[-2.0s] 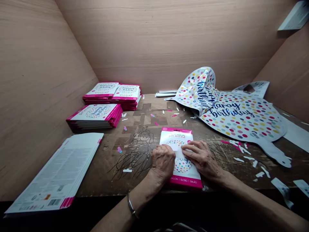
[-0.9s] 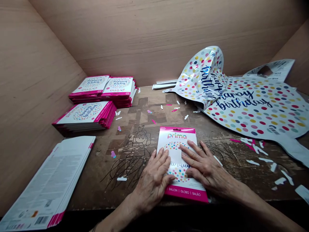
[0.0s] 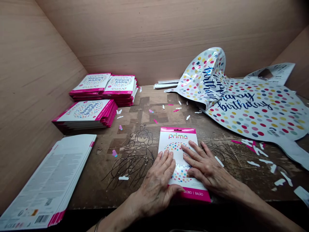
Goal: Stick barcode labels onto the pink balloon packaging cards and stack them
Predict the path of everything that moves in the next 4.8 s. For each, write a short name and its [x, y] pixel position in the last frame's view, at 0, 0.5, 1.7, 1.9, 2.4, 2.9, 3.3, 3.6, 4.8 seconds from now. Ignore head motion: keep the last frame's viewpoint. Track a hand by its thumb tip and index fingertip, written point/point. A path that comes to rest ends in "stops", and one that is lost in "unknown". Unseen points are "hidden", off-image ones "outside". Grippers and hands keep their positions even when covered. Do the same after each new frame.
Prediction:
bundle of pink balloon packaging cards: [182, 164] [181, 156] [183, 159] [181, 161] [182, 163] [182, 163] [181, 164] [180, 164] hidden
barcode label: hidden hidden [308, 189] [208, 163] [181, 158] [182, 157] [183, 158] [181, 159] hidden
left hand: [184, 191]/[178, 162] [176, 179]/[180, 157] [179, 183]/[180, 161] [181, 185]/[178, 163] [182, 186]/[178, 166] [183, 189]/[180, 166] [183, 189]/[181, 164] [183, 189]/[182, 164] outside
right hand: [190, 171]/[182, 158] [270, 196]/[259, 181] outside [224, 165]/[217, 163] [187, 154]/[193, 162] [187, 154]/[191, 162] [188, 154]/[191, 160] [198, 162]/[194, 146] [156, 149]/[153, 141]

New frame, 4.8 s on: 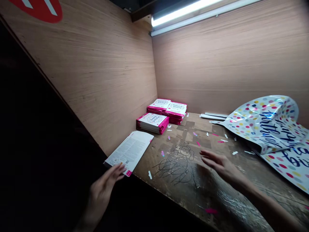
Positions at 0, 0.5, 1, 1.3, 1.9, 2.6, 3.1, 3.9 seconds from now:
bundle of pink balloon packaging cards: [153, 120] [153, 120] [152, 120] [152, 119] [165, 127] [190, 141] [215, 154] [211, 154]
left hand: [118, 174]/[123, 166] [150, 125]/[153, 127] [152, 123]/[154, 124] [150, 122]/[152, 123] unknown
right hand: [202, 158]/[198, 153] [165, 125]/[163, 127] [162, 123]/[161, 125] [163, 122]/[162, 125] unknown

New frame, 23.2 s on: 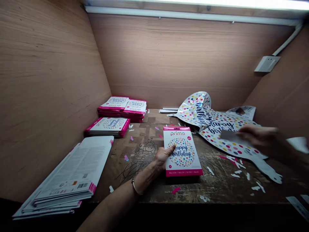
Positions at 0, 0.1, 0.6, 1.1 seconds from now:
bundle of pink balloon packaging cards: [181, 151] [180, 152] [179, 154] [176, 161]
white paper strip: [233, 137] [215, 150] [196, 155] [191, 156]
left hand: [177, 145]/[179, 146] [177, 147]/[179, 148] [176, 150]/[176, 148] [171, 157]/[172, 153]
right hand: [237, 133]/[239, 136] [209, 143]/[211, 146] [183, 149]/[185, 152] [193, 145]/[193, 147]

